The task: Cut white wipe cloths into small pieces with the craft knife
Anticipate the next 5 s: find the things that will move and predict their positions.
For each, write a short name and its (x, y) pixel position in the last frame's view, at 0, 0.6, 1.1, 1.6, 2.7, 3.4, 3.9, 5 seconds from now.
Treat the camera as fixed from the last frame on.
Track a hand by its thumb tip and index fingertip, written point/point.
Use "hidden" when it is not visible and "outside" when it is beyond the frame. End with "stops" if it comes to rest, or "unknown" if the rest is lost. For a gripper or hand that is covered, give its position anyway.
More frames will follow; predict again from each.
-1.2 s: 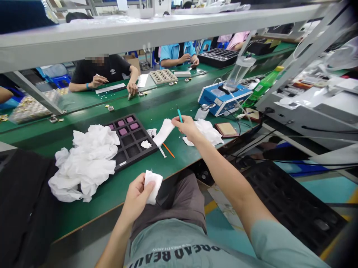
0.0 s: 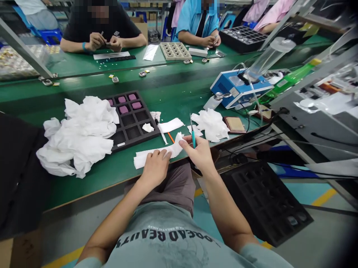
teal craft knife: (194, 138) (158, 151) (174, 181) (173, 166) (180, 181) (181, 196) (181, 201) (177, 202)
white wipe cloth: (159, 154) (148, 159) (158, 153) (153, 156) (161, 177) (164, 191) (162, 195) (163, 195)
left hand: (167, 162)/(171, 154) (138, 159)/(134, 152) (152, 150)/(144, 144) (141, 161)/(139, 155) (171, 177)/(165, 182) (172, 193)/(164, 199) (172, 200)/(161, 203) (175, 206)/(162, 206)
right hand: (180, 141)/(181, 142) (157, 156)/(157, 155) (176, 185)/(172, 183) (174, 170)/(171, 168) (177, 183)/(175, 182) (181, 197)/(177, 192) (182, 202)/(176, 198) (180, 205)/(174, 200)

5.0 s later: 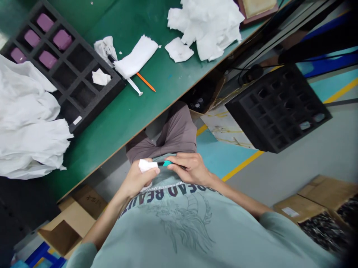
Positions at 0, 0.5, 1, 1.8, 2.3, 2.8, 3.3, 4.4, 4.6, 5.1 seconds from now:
teal craft knife: (167, 164) (172, 165) (168, 163) (170, 160) (172, 160) (172, 160) (172, 158) (173, 155) (175, 152) (180, 128)
white wipe cloth: (147, 165) (148, 167) (150, 166) (148, 167) (151, 165) (151, 166) (152, 163) (156, 164) (153, 162) (138, 171)
left hand: (162, 172)/(150, 175) (163, 174)/(151, 177) (164, 173)/(153, 177) (155, 162)/(152, 169) (158, 162)/(154, 168) (158, 162)/(154, 168) (159, 161)/(156, 166) (164, 166)/(156, 174) (159, 165)/(152, 172) (143, 168)/(137, 172)
right hand: (170, 167)/(164, 162) (171, 167)/(165, 162) (171, 166)/(165, 162) (171, 163)/(165, 159) (173, 163)/(168, 159) (172, 162)/(167, 159) (172, 161)/(167, 158) (173, 159)/(168, 156) (174, 156)/(169, 154) (174, 133)/(168, 129)

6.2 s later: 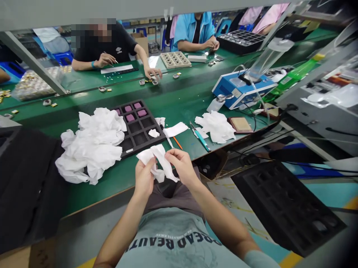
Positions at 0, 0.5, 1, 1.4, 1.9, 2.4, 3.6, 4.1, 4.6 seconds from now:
white wipe cloth: (158, 160) (157, 160) (155, 166) (160, 169) (159, 158) (145, 168) (154, 165) (149, 161) (154, 166)
white wipe cloth: hidden hidden hidden hidden (139, 176) (142, 183) (84, 186) (89, 185) hidden
left hand: (154, 157)/(150, 155) (153, 157)/(148, 163) (156, 159)/(154, 160) (161, 164)/(159, 167) (141, 163)/(139, 165) (142, 165)/(148, 166) (109, 175)/(94, 168) (102, 175)/(97, 169) unknown
right hand: (166, 154)/(167, 158) (164, 157)/(164, 160) (159, 161)/(157, 162) (159, 159)/(159, 161) (182, 139)/(180, 145) (139, 143)/(141, 147) (197, 134)/(197, 138) (195, 138)/(195, 140) (191, 136)/(192, 133)

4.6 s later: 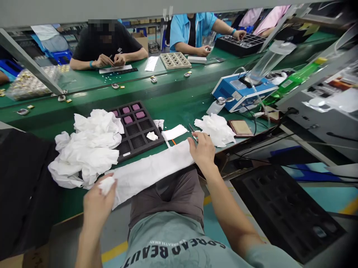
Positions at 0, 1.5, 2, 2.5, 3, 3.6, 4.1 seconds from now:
white wipe cloth: hidden (140, 171) (147, 171) (163, 164) (158, 167) (155, 165) (139, 153)
right hand: (190, 139)/(192, 136) (146, 181)/(148, 177) (155, 171)/(155, 164) (164, 163)/(164, 168) (177, 152)/(176, 153) (170, 156)/(170, 155) (203, 133)/(204, 133)

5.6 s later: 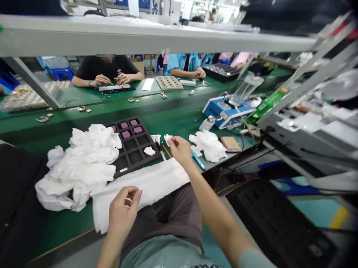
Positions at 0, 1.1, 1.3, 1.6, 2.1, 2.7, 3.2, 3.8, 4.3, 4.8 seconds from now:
white wipe cloth: (168, 139) (135, 171) (139, 181) (146, 183) (147, 174) (150, 163) (140, 157) (158, 147) (148, 167) (143, 181)
left hand: (137, 191)/(136, 193) (132, 179)/(138, 179) (132, 179)/(136, 177) (134, 179)/(134, 173) (127, 176)/(136, 168) (138, 183)/(132, 177) (151, 168)/(148, 162) (160, 158)/(156, 158) (100, 182)/(98, 181) (92, 190)/(91, 190)
right hand: (165, 143)/(164, 145) (137, 184)/(139, 184) (141, 180)/(146, 182) (158, 170)/(161, 173) (152, 151)/(158, 152) (153, 150)/(153, 150) (145, 163)/(146, 165) (165, 146)/(163, 150) (195, 143)/(193, 146) (193, 158)/(192, 158)

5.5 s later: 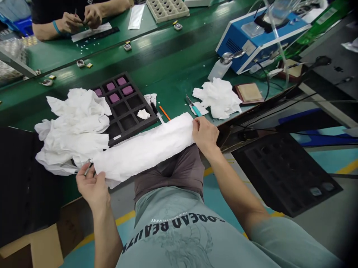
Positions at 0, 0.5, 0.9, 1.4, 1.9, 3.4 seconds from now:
left hand: (104, 170)/(87, 165) (130, 181)/(129, 169) (116, 182)/(123, 174) (93, 148)/(96, 150) (100, 152)/(99, 150) (107, 166)/(103, 163)
right hand: (195, 122)/(194, 122) (189, 140)/(188, 133) (199, 141)/(191, 143) (191, 112)/(184, 115) (188, 117)/(183, 116) (188, 134)/(187, 129)

